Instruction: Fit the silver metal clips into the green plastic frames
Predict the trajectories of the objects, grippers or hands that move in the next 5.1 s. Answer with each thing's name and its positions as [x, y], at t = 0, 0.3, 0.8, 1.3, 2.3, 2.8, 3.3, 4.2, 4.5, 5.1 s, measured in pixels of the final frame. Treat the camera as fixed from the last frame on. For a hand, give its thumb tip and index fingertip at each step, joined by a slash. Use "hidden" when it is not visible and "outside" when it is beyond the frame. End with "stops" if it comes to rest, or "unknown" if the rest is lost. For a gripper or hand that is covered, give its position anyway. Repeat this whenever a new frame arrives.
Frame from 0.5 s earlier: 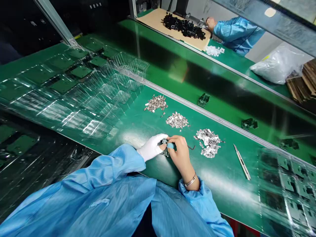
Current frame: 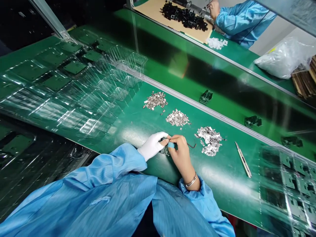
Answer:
green plastic frame: [166, 147] [167, 147] [166, 146] [171, 89] [176, 81] stops
green plastic frame: hidden hidden hidden hidden hidden hidden [147, 136] [171, 148] stops
left hand: [168, 140]/[170, 139] [168, 140]/[169, 137] [160, 141]/[161, 133] [171, 97]/[170, 87] [83, 62]/[83, 66] unknown
right hand: [172, 145]/[170, 143] [172, 143]/[171, 139] [167, 157]/[171, 138] [180, 149]/[184, 134] [175, 151]/[171, 143] [176, 147]/[174, 142] [163, 154]/[168, 132] [183, 149]/[181, 136] stops

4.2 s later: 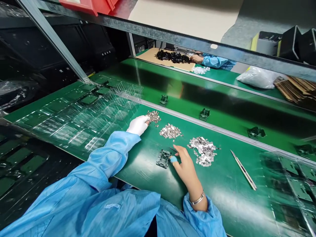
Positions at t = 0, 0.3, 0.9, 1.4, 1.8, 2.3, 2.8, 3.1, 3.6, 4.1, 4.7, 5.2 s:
left hand: [148, 123]/[150, 121] [145, 125]/[145, 126] [146, 130]/[147, 130] [160, 161]/[157, 162] [162, 165]/[164, 147] [163, 163]/[165, 152] [164, 165]/[166, 153] [162, 163]/[167, 154] [162, 157]/[167, 153] [164, 161]/[167, 151] [160, 156]/[163, 155] [156, 152]/[159, 147]
right hand: [174, 158]/[172, 146] [176, 160]/[171, 147] [176, 158]/[172, 147] [162, 163]/[157, 161] [179, 154]/[178, 155] [169, 159]/[167, 159] [169, 159]/[167, 159] [170, 160]/[167, 159] [169, 162]/[166, 159] [170, 162]/[166, 155] [167, 160]/[161, 156] [180, 142]/[175, 141]

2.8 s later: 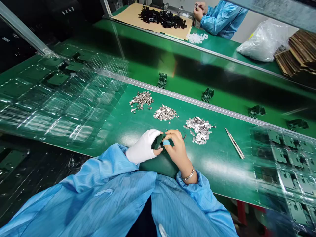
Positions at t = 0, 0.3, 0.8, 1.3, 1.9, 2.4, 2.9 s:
left hand: [161, 147]/[163, 135] [159, 146]/[164, 136] [159, 140]/[163, 135] [161, 143]/[163, 134] [157, 139]/[159, 138] [152, 135]/[154, 130] [153, 138]/[154, 128]
right hand: [166, 141]/[164, 142] [167, 142]/[164, 142] [166, 144]/[163, 142] [167, 144]/[163, 137] [164, 142]/[158, 139] [176, 124]/[171, 123] [173, 123]/[170, 122]

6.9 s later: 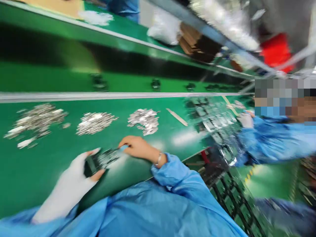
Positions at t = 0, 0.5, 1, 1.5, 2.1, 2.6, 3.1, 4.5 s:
green plastic frame: [100, 162] [103, 159] [103, 158] [96, 158] [100, 157] [100, 157] [101, 158] [106, 156]
black hex key: [124, 142] [131, 143] [132, 144] [127, 137] [130, 137] [124, 141] hidden [125, 137]
left hand: [101, 166]/[97, 152] [100, 169]/[97, 151] [100, 168]/[97, 151] [101, 168]/[87, 151] [99, 163]/[92, 147] unknown
right hand: [123, 150]/[118, 150] [123, 152]/[117, 152] [125, 153]/[119, 155] [113, 148]/[111, 150] [143, 125]/[140, 125] [125, 131]/[120, 125] [102, 149]/[99, 147] [107, 149]/[101, 150]

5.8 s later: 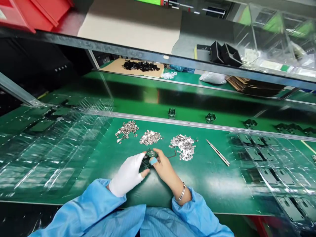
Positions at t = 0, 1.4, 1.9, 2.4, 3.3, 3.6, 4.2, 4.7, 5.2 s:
green plastic frame: [150, 159] [134, 109] stops
green plastic frame: hidden hidden [13, 106] [140, 168] [143, 167] [143, 167] [143, 167] [143, 167] [140, 166]
right hand: [151, 160]/[153, 148] [156, 164]/[152, 158] [156, 160]/[152, 156] [141, 177]/[141, 153] [159, 162]/[154, 152] [159, 164]/[152, 154] [155, 162]/[150, 157] [149, 167]/[147, 166] [153, 163]/[153, 165]

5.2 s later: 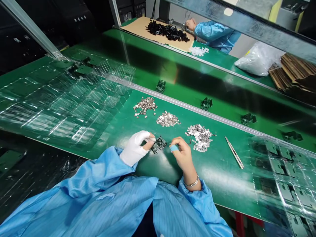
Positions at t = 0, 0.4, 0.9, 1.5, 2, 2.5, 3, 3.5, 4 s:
black hex key: [180, 144] [181, 144] [182, 144] [182, 143] [182, 143] [181, 144] [184, 132] [182, 140] [183, 143]
left hand: [155, 143]/[155, 139] [160, 151]/[164, 136] [164, 152]/[164, 141] [159, 153]/[164, 144] [160, 147]/[167, 142] [163, 150]/[165, 140] [158, 145]/[158, 131] [160, 150]/[161, 135] [163, 149]/[163, 138]
right hand: [171, 146]/[170, 148] [170, 145]/[168, 146] [170, 150]/[166, 149] [169, 152]/[165, 150] [168, 151]/[165, 149] [169, 149]/[166, 145] [182, 125]/[179, 124] [175, 138]/[172, 139] [171, 145]/[167, 146]

